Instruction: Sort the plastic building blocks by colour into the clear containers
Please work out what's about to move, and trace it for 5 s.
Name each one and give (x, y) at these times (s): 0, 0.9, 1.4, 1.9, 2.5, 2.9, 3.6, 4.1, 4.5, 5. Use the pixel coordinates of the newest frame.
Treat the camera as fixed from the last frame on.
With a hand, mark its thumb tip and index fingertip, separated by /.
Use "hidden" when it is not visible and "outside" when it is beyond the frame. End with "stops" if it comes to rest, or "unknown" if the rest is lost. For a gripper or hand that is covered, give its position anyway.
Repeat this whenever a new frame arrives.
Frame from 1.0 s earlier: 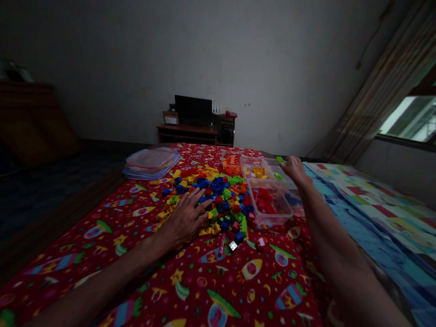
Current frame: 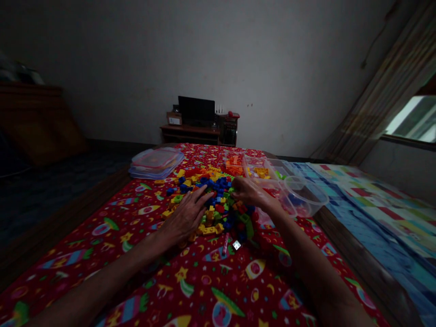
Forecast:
blue building block: hidden hidden (223, 182) (236, 173) (300, 192) (300, 192) hidden hidden hidden hidden
blue building block: hidden hidden hidden hidden (206, 181) (212, 176) (287, 164) hidden hidden hidden
blue building block: hidden hidden hidden hidden hidden hidden hidden hidden (213, 179) (259, 171)
left hand: (204, 207)/(214, 194) (200, 201)/(207, 197) (210, 186)/(212, 182) (214, 185)/(219, 172) (208, 184)/(205, 178) (214, 180)/(211, 171) (203, 184)/(205, 183) (215, 187)/(216, 185) (220, 185)/(217, 178) (219, 184)/(223, 181)
right hand: (234, 194)/(233, 190) (260, 168)/(257, 166) (231, 184)/(228, 188) (240, 177)/(238, 174) (300, 171)/(299, 169) (246, 178)/(242, 169) (287, 169)/(285, 166) (284, 167)/(281, 165) (233, 187)/(227, 179) (262, 173)/(258, 172)

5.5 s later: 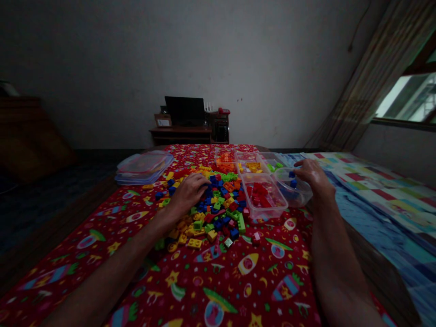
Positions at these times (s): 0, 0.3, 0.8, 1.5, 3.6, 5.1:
blue building block: hidden hidden (213, 179) (270, 164) hidden hidden
left hand: (208, 187)/(212, 185) (208, 179)/(208, 168) (216, 180)/(215, 172) (186, 190)/(190, 188) (185, 179)/(189, 179) (198, 191)/(203, 189)
right hand: (298, 170)/(294, 167) (278, 158)/(273, 156) (216, 189)/(214, 188) (271, 167)/(267, 165) unknown

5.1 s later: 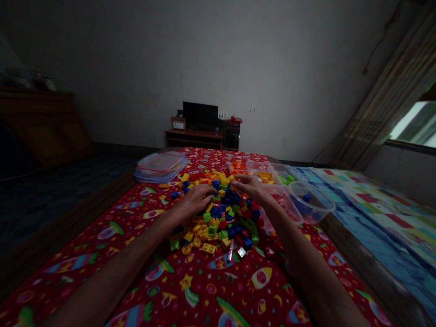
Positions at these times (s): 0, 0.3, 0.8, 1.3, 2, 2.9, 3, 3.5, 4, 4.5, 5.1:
yellow building block: (231, 179) (230, 182) (264, 168) hidden hidden hidden hidden hidden hidden hidden hidden
light green building block: hidden hidden hidden hidden hidden (243, 179) (261, 173) hidden hidden hidden hidden
long green building block: hidden hidden hidden hidden hidden hidden hidden hidden (241, 205) (256, 177) hidden
left hand: (213, 196)/(218, 194) (214, 197)/(219, 192) (213, 198)/(219, 191) (232, 212)/(238, 200) (224, 206)/(227, 201) (225, 197)/(230, 186) (231, 205)/(237, 197) (251, 246)/(256, 247) (236, 204)/(235, 202) (221, 189)/(225, 184) (215, 189)/(222, 188)
right hand: (228, 182)/(228, 181) (230, 187)/(227, 190) (264, 168)/(263, 169) (263, 171)/(259, 176) (252, 197)/(249, 203) (250, 185)/(249, 185) (265, 177)/(264, 178) (273, 172)/(270, 171) (247, 201)/(244, 202) (262, 181)/(267, 188) (252, 178)/(249, 181)

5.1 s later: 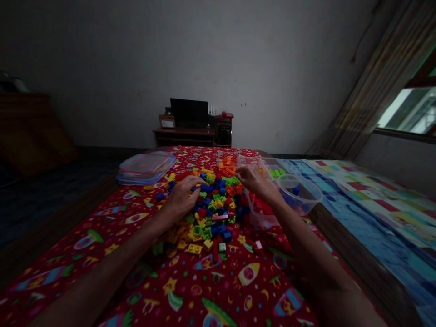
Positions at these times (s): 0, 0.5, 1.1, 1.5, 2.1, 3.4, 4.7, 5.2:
left hand: (199, 188)/(207, 187) (196, 198)/(204, 192) (202, 196)/(210, 188) (209, 198)/(214, 188) (209, 195)/(208, 196) (203, 195)/(209, 197) (217, 203)/(222, 198) (197, 213)/(201, 203)
right hand: (239, 175)/(237, 178) (215, 202)/(212, 198) (217, 194)/(211, 187) (215, 198)/(209, 189) (219, 195)/(215, 195) (271, 157)/(273, 155) (226, 195)/(223, 196) (223, 196)/(220, 201)

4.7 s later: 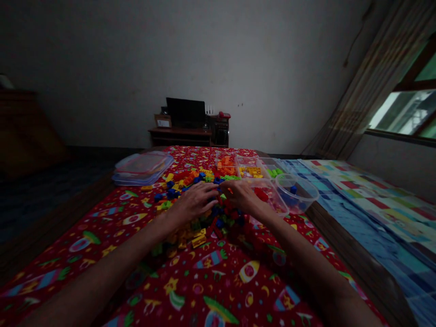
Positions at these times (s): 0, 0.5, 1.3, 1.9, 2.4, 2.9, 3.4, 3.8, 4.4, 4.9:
blue building block: hidden hidden hidden hidden (211, 196) (284, 167) hidden hidden hidden hidden
left hand: (217, 202)/(221, 197) (197, 213)/(201, 203) (203, 204)/(203, 202) (205, 206)/(204, 205) (210, 195)/(207, 200) (213, 202)/(216, 205) (230, 235)/(232, 237) (205, 210)/(205, 207) (205, 210)/(202, 211) (214, 198)/(211, 202)
right hand: (226, 194)/(222, 195) (222, 195)/(220, 200) (226, 196)/(217, 194) (217, 197)/(216, 190) (212, 203)/(206, 193) (281, 169)/(279, 167) (263, 173)/(259, 173) (217, 205)/(215, 203) (220, 206)/(217, 200) (215, 205)/(212, 199)

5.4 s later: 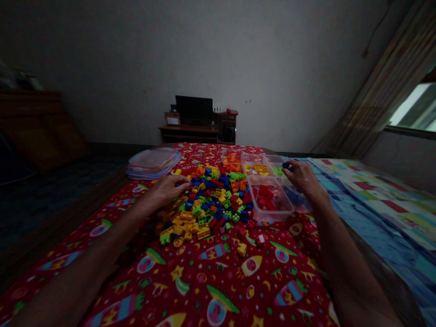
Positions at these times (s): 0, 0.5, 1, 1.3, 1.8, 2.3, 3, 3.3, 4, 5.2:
left hand: (191, 184)/(190, 187) (189, 197)/(192, 193) (194, 199)/(197, 195) (201, 193)/(204, 188) (207, 198)/(207, 194) (207, 191)/(206, 186) (207, 192)/(207, 186) (207, 191)/(206, 176) (211, 196)/(213, 178) (192, 182)/(198, 182)
right hand: (284, 169)/(282, 165) (283, 167)/(280, 163) (243, 182)/(242, 186) (228, 188)/(219, 182) (220, 188)/(216, 184) (240, 189)/(236, 188) (232, 192)/(230, 190) (227, 184)/(223, 176) (221, 198)/(210, 193) unknown

